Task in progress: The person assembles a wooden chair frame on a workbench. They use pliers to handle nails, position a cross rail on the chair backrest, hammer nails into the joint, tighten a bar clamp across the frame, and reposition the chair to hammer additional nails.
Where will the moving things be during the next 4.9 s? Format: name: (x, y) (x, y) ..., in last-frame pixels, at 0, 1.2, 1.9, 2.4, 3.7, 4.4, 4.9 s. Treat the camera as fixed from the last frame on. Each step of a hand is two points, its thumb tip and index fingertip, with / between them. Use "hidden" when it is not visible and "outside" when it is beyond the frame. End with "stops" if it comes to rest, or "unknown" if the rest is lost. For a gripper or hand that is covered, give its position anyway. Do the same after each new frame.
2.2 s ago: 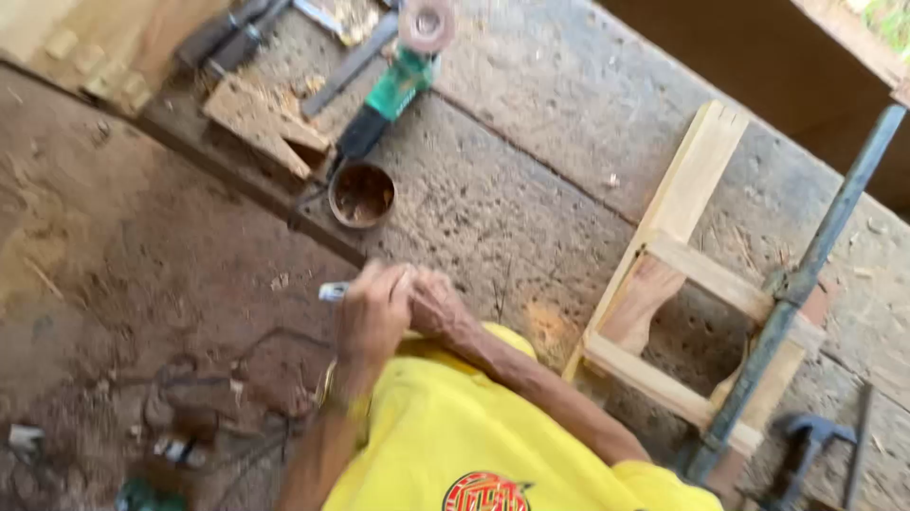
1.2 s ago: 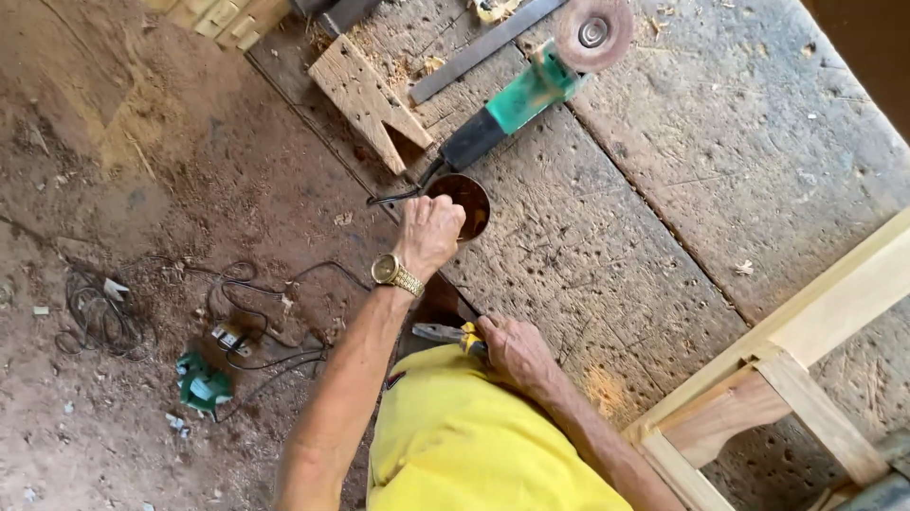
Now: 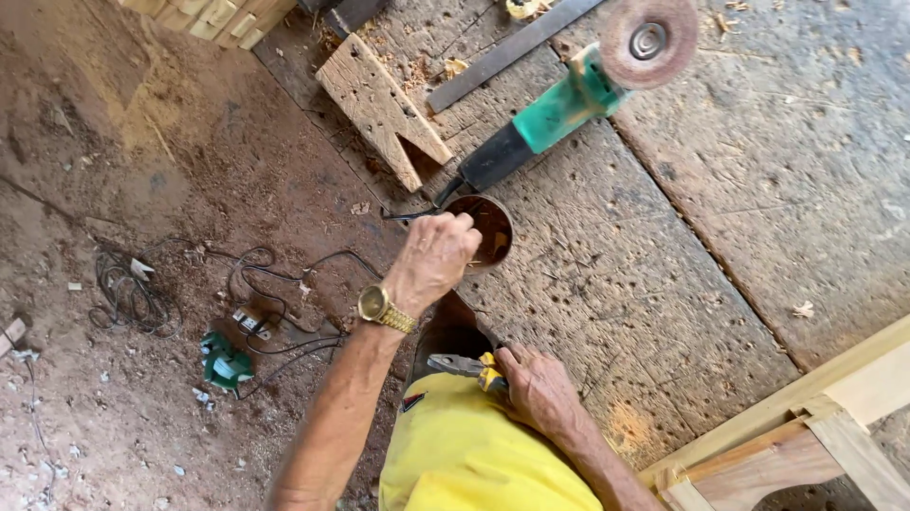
yellow and black pliers: (482, 369) (479, 368) (488, 382) (485, 375) (460, 361) (483, 370) (478, 370)
left hand: (471, 236)/(458, 251) (468, 235)/(460, 251) (531, 275)/(535, 265) (480, 233)/(484, 229) (535, 296)/(526, 286) (489, 248)/(492, 244) (482, 265)/(474, 241)
right hand: (494, 386)/(503, 362) (495, 376)/(500, 362) (510, 375)/(503, 371) (508, 373)/(505, 369) (517, 372)/(517, 377) (501, 373)/(499, 368) (499, 372)/(496, 366)

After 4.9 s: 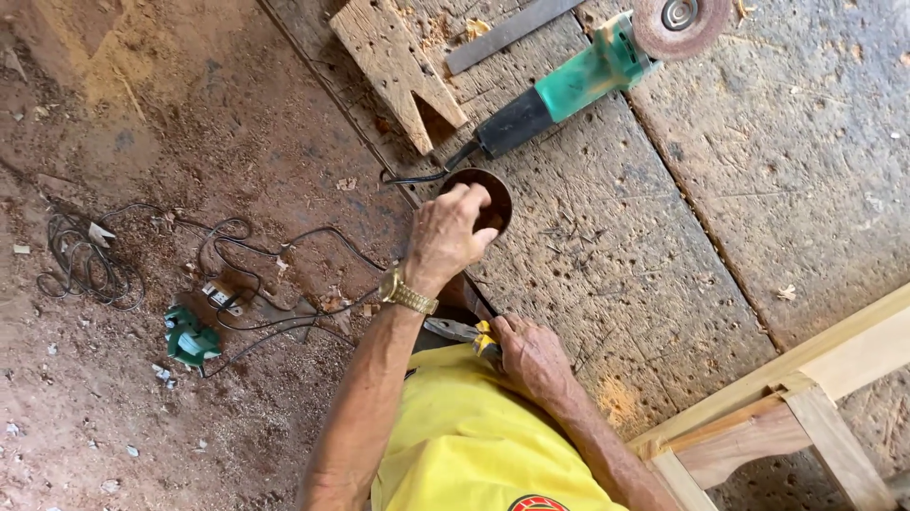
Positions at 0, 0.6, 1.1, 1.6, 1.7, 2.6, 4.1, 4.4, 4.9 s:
small nail: hidden hidden hidden (480, 198) (481, 199) (451, 187) (452, 203) (444, 213) (440, 256)
left hand: (490, 228)/(483, 203) (398, 215)/(391, 174) (483, 205)/(477, 194) (464, 206)/(469, 207) (473, 210)/(472, 213) (441, 200)/(436, 187) (447, 216)/(453, 210) (441, 218)/(441, 214) (429, 252)/(435, 239)
right hand: (500, 338)/(496, 332) (501, 337)/(492, 332) (502, 340)/(496, 336) (501, 341)/(494, 336) (498, 342)/(492, 336) (480, 353)/(480, 333) (488, 356)/(490, 339) (484, 352)/(489, 335) (474, 361)/(483, 351)

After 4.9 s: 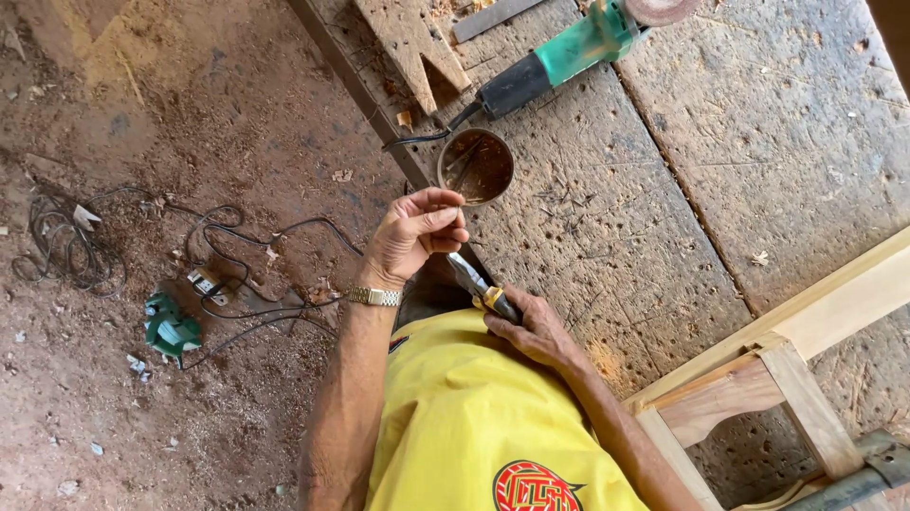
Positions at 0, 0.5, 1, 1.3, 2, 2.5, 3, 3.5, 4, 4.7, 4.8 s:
yellow and black pliers: (489, 295) (480, 316) (482, 322) (485, 319) (499, 296) (471, 289) (454, 280) (467, 258) (484, 325) (467, 313) (466, 315)
small nail: (461, 216) (451, 295) (437, 303) (436, 304) (447, 286) (415, 286) hidden hidden hidden hidden hidden
left hand: (450, 211)/(456, 199) (450, 300)/(437, 283) (441, 313)/(422, 289) (441, 315)/(422, 291) (456, 302)/(443, 276) (426, 298)/(414, 274) (420, 288)/(422, 281) (489, 277)/(483, 277) (498, 207)/(499, 208) (483, 182)/(477, 175) (481, 184)/(477, 176)
right hand: (485, 326)/(495, 317) (477, 342)/(478, 346) (482, 352)/(489, 351) (485, 352)/(495, 347) (501, 313)/(500, 275) (485, 311)/(477, 283) (462, 303)/(468, 275) (481, 284)/(480, 249) (483, 323)/(485, 311) (480, 317)/(487, 305) (484, 313)/(484, 306)

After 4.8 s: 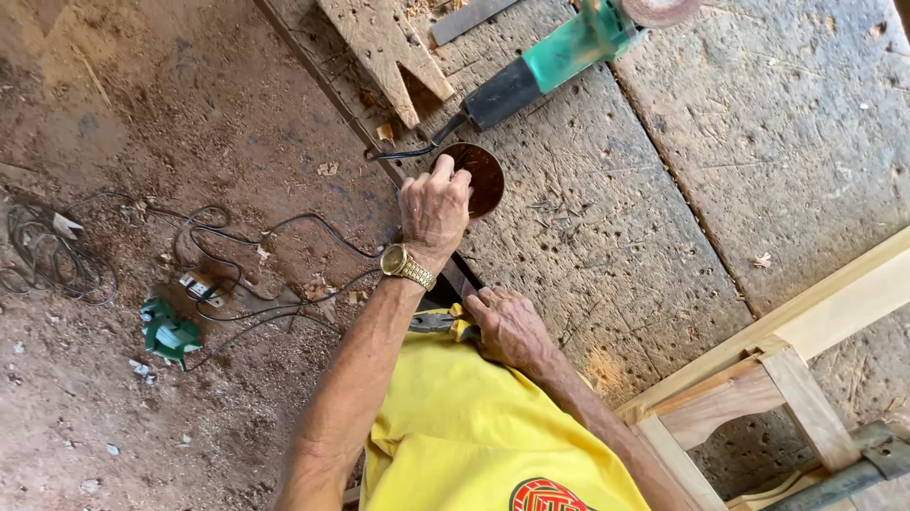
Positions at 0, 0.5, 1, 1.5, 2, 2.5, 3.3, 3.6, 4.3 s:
yellow and black pliers: (455, 322) (449, 319) (449, 302) (451, 308) (450, 311) (450, 306) (453, 282) (448, 281) (434, 280)
left hand: (465, 189)/(461, 182) (463, 184)/(459, 182) (386, 186)/(380, 179) (401, 290)/(403, 288) (401, 293)/(405, 291) (405, 298)/(406, 297) (408, 288)/(412, 293) (403, 296)/(405, 293) (403, 276)/(409, 283)
right hand: (473, 320)/(473, 313) (472, 316)/(468, 308) (466, 339)/(466, 315) (441, 330)/(443, 338) (439, 338)/(444, 346) (437, 342)/(449, 343) (465, 308)/(450, 262) (452, 312)/(445, 277) (443, 295)/(447, 269)

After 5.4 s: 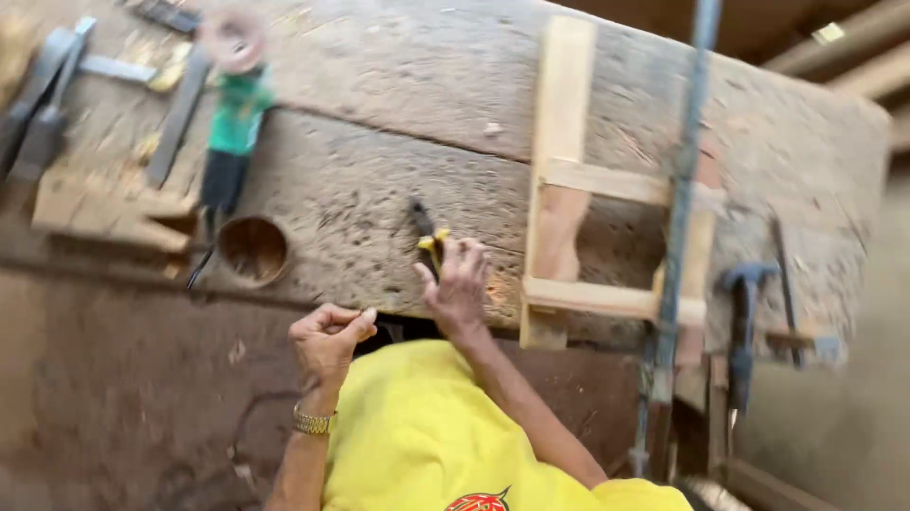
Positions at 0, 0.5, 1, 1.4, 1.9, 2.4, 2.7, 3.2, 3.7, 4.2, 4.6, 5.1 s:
yellow and black pliers: (431, 241) (466, 256) stops
claw hammer: (744, 319) (744, 319) (744, 319) (744, 319) (744, 319) (744, 319) (744, 319) (744, 319) (742, 334) (733, 337) stops
small nail: hidden hidden hidden (768, 445) (739, 407) (702, 376) hidden hidden hidden hidden hidden hidden
left hand: (374, 318)/(364, 314) (457, 352)/(451, 350) (597, 429)/(593, 433) (741, 449)/(745, 447) (718, 416)/(738, 406) (682, 383)/(701, 371) (686, 330)/(700, 330) (726, 246)/(735, 248) (733, 236)/(738, 240) (733, 232)/(734, 242) (732, 228)/(748, 216) (728, 225)/(742, 217)

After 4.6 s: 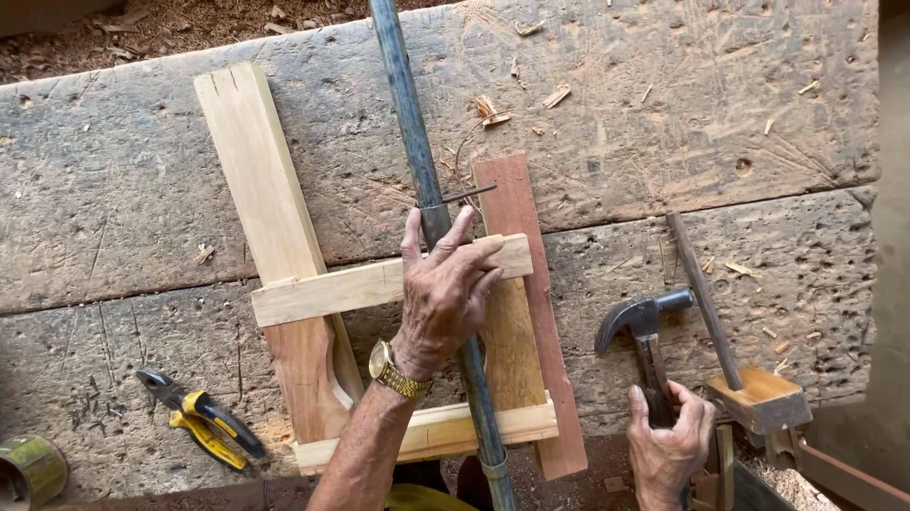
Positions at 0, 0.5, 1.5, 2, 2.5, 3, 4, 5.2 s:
claw hammer: (653, 372) (649, 373) (657, 396) (576, 355) (546, 353) (555, 362) (567, 373) (531, 344)
left hand: (497, 262)/(499, 241) (492, 257)/(493, 245) (496, 261)/(489, 241) (485, 270)/(482, 243) (479, 265)/(473, 238) (486, 268)/(472, 242) (479, 296)/(448, 247) (465, 293)/(413, 243)
right hand: (634, 392)/(670, 390) (628, 391)/(666, 390) (639, 433)/(644, 417) (553, 403)/(593, 347) (530, 402)/(551, 353) (533, 415)/(554, 365) (544, 427)/(572, 373) (528, 396)/(537, 351)

